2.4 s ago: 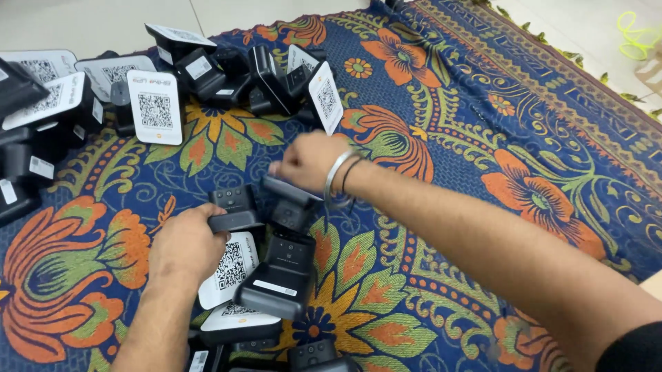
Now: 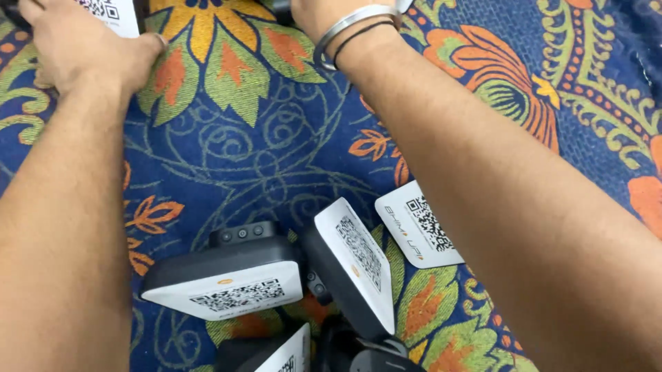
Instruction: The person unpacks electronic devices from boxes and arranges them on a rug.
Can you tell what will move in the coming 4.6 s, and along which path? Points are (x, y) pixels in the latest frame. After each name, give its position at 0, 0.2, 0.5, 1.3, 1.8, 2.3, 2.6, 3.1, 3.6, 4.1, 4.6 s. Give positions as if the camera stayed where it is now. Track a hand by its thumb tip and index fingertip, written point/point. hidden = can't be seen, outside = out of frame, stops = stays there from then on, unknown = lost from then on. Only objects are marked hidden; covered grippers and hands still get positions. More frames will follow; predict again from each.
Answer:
black QR code soundbox: (109, 14) outside (149, 39) (154, 341) (158, 350) outside outside outside stops
black QR code soundbox: hidden hidden outside (333, 342) (338, 371) (351, 371) stops
black QR code soundbox: (419, 224) (419, 224) (419, 224) (419, 224) (419, 224) (431, 206) (433, 321) outside outside outside outside
left hand: (157, 43)/outside (161, 60)/outside (176, 122)/(107, 70) outside outside outside outside outside unknown

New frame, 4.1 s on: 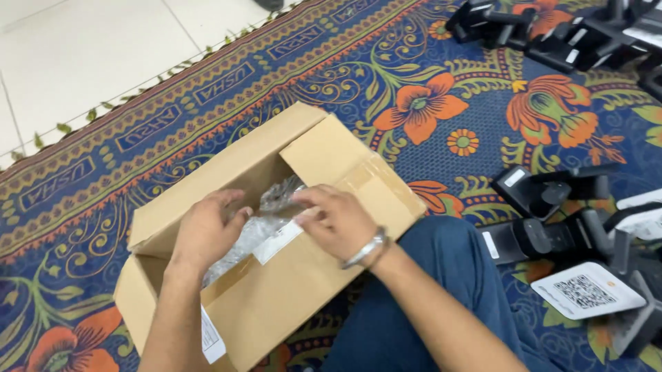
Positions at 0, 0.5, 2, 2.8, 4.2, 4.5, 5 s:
black QR code soundbox: (588, 291) (588, 291) (588, 291) (588, 291) (566, 324) (574, 330) outside
clear plastic bag: (248, 238) (256, 236) (615, 333) (600, 280) (565, 276) (569, 285) (573, 288)
left hand: (246, 207)/(242, 196) (257, 227)/(260, 219) (621, 291)/(626, 303) (583, 276)/(589, 266) (573, 254)/(581, 251) (588, 278)/(583, 269) (581, 256)/(574, 254)
right hand: (303, 219)/(299, 201) (270, 236)/(285, 207) (643, 371)/(630, 360) (615, 314)/(620, 308) (555, 333)/(599, 340) (590, 340)/(623, 337) outside

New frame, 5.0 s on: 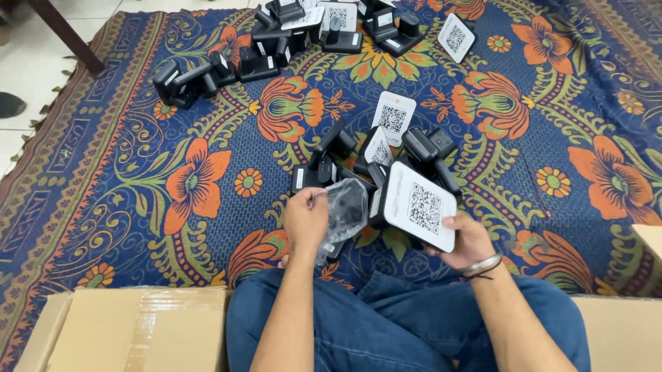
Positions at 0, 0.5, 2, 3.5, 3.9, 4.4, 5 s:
black QR code soundbox: (419, 207) (366, 228) (369, 199) (334, 195) (387, 212) (376, 217) (402, 224)
clear plastic bag: (342, 212) (334, 239) (373, 214) (357, 219) (388, 229) (374, 228) (401, 230)
left hand: (323, 192)/(323, 192) (330, 195)/(335, 197) (364, 209)/(347, 222) (331, 204)/(342, 206) (378, 226)/(382, 229) (364, 256)/(358, 245) (377, 231)/(371, 226)
right hand: (443, 216)/(420, 206) (390, 240)/(377, 232) (392, 224)/(384, 212) (420, 237)/(417, 238) (407, 238)/(395, 245) (394, 247)/(407, 227) (400, 240)/(407, 221)

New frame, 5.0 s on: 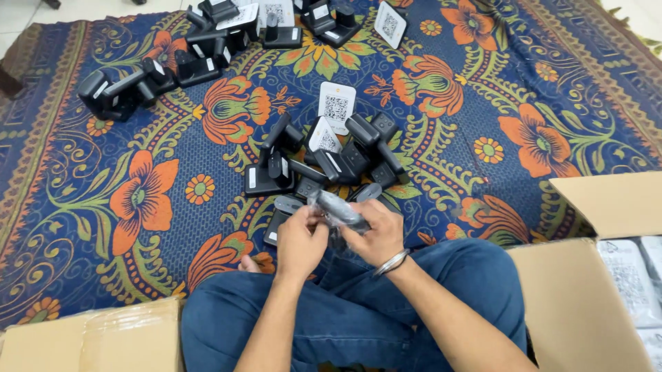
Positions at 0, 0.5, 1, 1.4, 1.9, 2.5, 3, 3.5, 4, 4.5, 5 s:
black QR code soundbox: (340, 210) (507, 204) outside outside outside outside outside outside hidden hidden hidden
clear plastic bag: (337, 215) (509, 208) outside outside outside outside outside outside hidden hidden hidden
left hand: (325, 219)/(319, 215) (433, 206)/(444, 191) outside outside outside outside outside (553, 233)/(555, 223) outside outside outside
right hand: (345, 225)/(349, 206) (461, 281)/(484, 251) outside outside outside outside outside (562, 270)/(565, 244) outside outside outside

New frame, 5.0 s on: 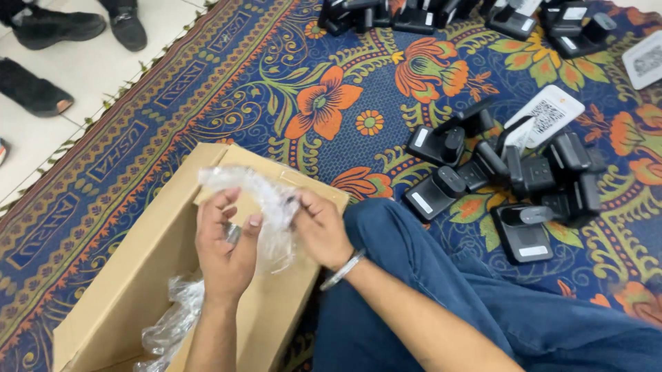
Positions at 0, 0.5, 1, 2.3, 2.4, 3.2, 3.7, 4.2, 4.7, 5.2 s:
black QR code soundbox: (522, 231) hidden hidden (524, 244) (519, 243) (532, 243) (532, 243) (523, 240) (514, 244) (529, 247)
clear plastic bag: (259, 207) (505, 206) (523, 228) (489, 211) (491, 220) (484, 229) (476, 233) (462, 190) (463, 203) (458, 225)
left hand: (262, 218)/(243, 198) (447, 168)/(445, 166) (471, 205)/(471, 193) (467, 213)/(473, 202) (469, 219)/(470, 212) (463, 208)/(463, 207) (470, 222)/(474, 219) (464, 191)/(462, 197) (454, 179)/(453, 193) (477, 198)/(486, 206)
right hand: (294, 210)/(279, 203) (534, 217)/(524, 216) (558, 240)/(549, 240) (506, 268)/(548, 249) (495, 274)/(540, 248) (516, 242)/(520, 244) (496, 250)/(501, 248) (488, 266)/(536, 233) (523, 255)/(509, 253) (555, 253)/(503, 235)

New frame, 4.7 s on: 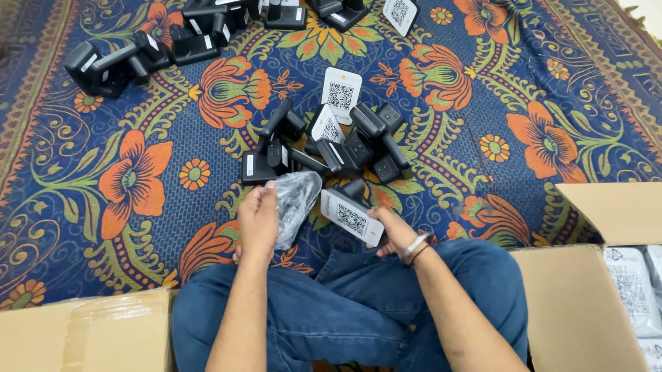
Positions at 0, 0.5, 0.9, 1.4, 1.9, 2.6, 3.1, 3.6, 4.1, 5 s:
black QR code soundbox: (352, 216) (340, 226) (323, 243) (321, 223) (305, 212) (345, 185) (359, 177) (324, 192) (298, 190) (336, 223)
clear plastic bag: (294, 204) (295, 229) (242, 238) (265, 222) (285, 209) (345, 193) (361, 190) (334, 205) (323, 215) (338, 233)
left hand: (272, 188)/(280, 199) (297, 196)/(310, 197) (297, 201)/(295, 197) (320, 216)/(315, 214) (353, 218)/(353, 215) (373, 247)/(370, 228) (363, 244)/(361, 241) (330, 210)/(335, 211) (302, 199)/(308, 198) (330, 232)/(327, 235)
right hand: (369, 216)/(366, 217) (377, 209)/(334, 216) (351, 216)/(321, 236) (356, 212)/(329, 226) (341, 234)/(329, 233) (364, 217)/(353, 206) (366, 208)/(363, 194) (335, 232)/(335, 221) (356, 211)/(358, 196) (357, 229)/(357, 233)

